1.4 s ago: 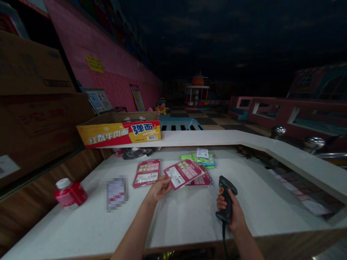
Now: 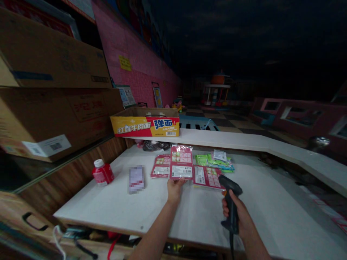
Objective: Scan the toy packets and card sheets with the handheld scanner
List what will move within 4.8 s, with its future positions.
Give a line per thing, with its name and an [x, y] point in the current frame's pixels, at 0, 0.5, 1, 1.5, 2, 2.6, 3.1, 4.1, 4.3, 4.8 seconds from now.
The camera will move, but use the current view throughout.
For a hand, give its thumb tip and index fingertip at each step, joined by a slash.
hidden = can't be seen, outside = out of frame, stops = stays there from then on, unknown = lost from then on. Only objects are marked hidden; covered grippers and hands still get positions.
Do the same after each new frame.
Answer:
black handheld barcode scanner: [231, 200] [250, 207] [250, 206] [249, 206] [248, 205] [247, 203] [247, 204] [216, 198] [216, 198] [248, 205]
red toy packet: [182, 162] [171, 163] [165, 166] [164, 165] stops
red toy packet: [208, 177] [208, 177] [208, 177] [208, 177] [208, 177] [207, 174] [199, 170] [181, 161] [181, 161] [177, 163]
left hand: [185, 177]/[183, 174] [173, 174]/[170, 173] [166, 173]/[164, 179] [169, 176]/[170, 173] [177, 175]/[180, 173] [194, 174]/[189, 168] [186, 173]/[186, 170] [187, 176]/[184, 169] [186, 176]/[183, 171] [181, 175]/[178, 172]
right hand: [228, 190]/[224, 193] [248, 200]/[245, 200] [248, 200]/[245, 200] [247, 199]/[245, 201] [247, 197]/[245, 199] [247, 195]/[242, 196] [248, 196]/[242, 197] [209, 189]/[209, 195] [209, 187]/[209, 194] [248, 199]/[241, 199]

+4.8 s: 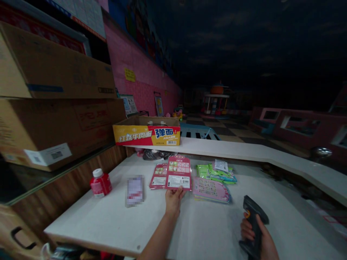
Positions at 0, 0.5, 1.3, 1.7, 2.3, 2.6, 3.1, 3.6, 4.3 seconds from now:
black handheld barcode scanner: [255, 222] [257, 225] [256, 222] [257, 222] [257, 223] [256, 224] [223, 220] [210, 219] [250, 222]
red toy packet: [179, 173] [167, 177] [165, 175] stops
pink card sheet: [210, 189] [210, 189] [210, 189] [210, 189] [201, 181] [197, 177] [181, 170] stops
left hand: [183, 186]/[179, 183] [170, 185]/[169, 195] [169, 186]/[169, 183] [183, 187]/[184, 184] unknown
right hand: [254, 214]/[247, 214] [255, 216]/[251, 218] [255, 216]/[253, 219] [256, 214]/[252, 216] [256, 214]/[252, 216] [255, 215]/[251, 216] [217, 209]/[215, 213] [202, 208]/[203, 215] [248, 215]/[243, 215]

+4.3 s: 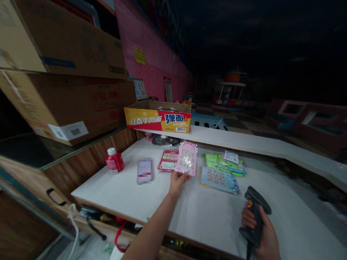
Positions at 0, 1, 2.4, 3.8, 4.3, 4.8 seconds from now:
black handheld barcode scanner: [256, 212] [255, 213] [254, 212] [214, 203] [212, 197] [257, 216]
pink card sheet: [187, 158] [170, 159] [166, 159] stops
blue card sheet: [219, 179] [219, 179] [206, 172] [182, 157] [182, 157] [178, 158]
left hand: [188, 173]/[186, 170] [176, 174]/[176, 168] [194, 171]/[193, 169] [185, 173]/[181, 168] [185, 173]/[182, 168] [177, 169]/[176, 168]
right hand: [254, 206]/[249, 205] [254, 207]/[251, 208] [254, 203]/[250, 205] [206, 195]/[209, 204] [206, 189]/[207, 194] [256, 206]/[251, 208]

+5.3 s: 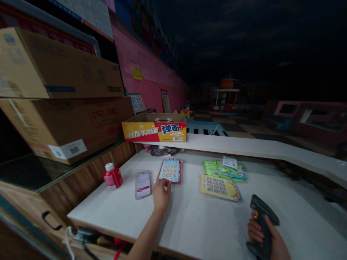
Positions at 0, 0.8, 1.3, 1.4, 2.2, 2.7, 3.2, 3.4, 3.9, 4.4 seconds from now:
black handheld barcode scanner: [264, 223] [261, 220] [262, 219] [261, 220] [208, 209] [205, 204] [253, 219] [260, 220] [261, 220] [259, 217]
yellow card sheet: [219, 188] [219, 183] [210, 182] [208, 182] [181, 166] [182, 166] [181, 168] [173, 168] [169, 169] [168, 169]
left hand: [170, 181]/[170, 183] [205, 178]/[201, 174] unknown
right hand: [261, 216]/[258, 219] [261, 209]/[255, 212] [261, 210]/[254, 211] [261, 210]/[255, 213] [199, 201]/[203, 210] [197, 197]/[202, 206] [250, 208]/[244, 208] [257, 211]/[250, 210] [259, 213]/[256, 214] [258, 210]/[255, 212]

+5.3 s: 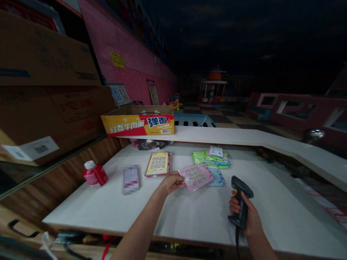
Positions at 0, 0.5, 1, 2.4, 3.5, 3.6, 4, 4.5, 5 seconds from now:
black handheld barcode scanner: [241, 200] [220, 198] [194, 197] [235, 201] stops
pink card sheet: [196, 176] [169, 159] [169, 159] [158, 159] [159, 162] stops
blue card sheet: [216, 177] [216, 177] [216, 177] [216, 177] [216, 177] [216, 177] [216, 177] [205, 176] [205, 178]
left hand: [186, 178]/[183, 175] [171, 176]/[168, 171] [170, 176]/[168, 172] [159, 172]/[157, 170] [160, 175]/[155, 172] [160, 174]/[155, 172] [182, 177]/[183, 173] [190, 177]/[184, 165] [192, 179]/[185, 168]
right hand: [239, 193]/[236, 195] [214, 190]/[213, 192] [184, 192]/[189, 198] [234, 195]/[232, 196] [236, 196]/[233, 196] [235, 196]/[233, 196] [235, 192]/[232, 194] stops

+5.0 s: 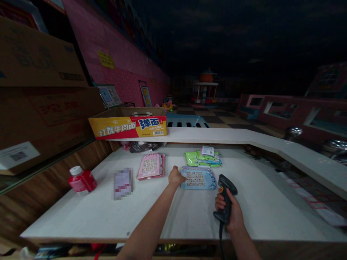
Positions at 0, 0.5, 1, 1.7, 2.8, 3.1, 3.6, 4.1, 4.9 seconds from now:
black handheld barcode scanner: [226, 197] [226, 198] [224, 198] [193, 205] [226, 198] stops
blue card sheet: [197, 178] [197, 179] [170, 162] [166, 164] [151, 165] stops
left hand: [185, 180]/[178, 169] [185, 179]/[182, 174] [171, 178]/[168, 172] [167, 179]/[164, 176] [145, 172]/[141, 168] [147, 175]/[144, 169] [155, 177]/[149, 173] [174, 177]/[176, 173] [184, 176]/[179, 175]
right hand: [225, 190]/[223, 192] [225, 190]/[222, 192] [222, 191]/[219, 192] [183, 201]/[188, 207] [224, 191]/[222, 192] [224, 192]/[224, 194] [225, 192]/[224, 193] [225, 189]/[223, 191] [225, 188]/[224, 191]

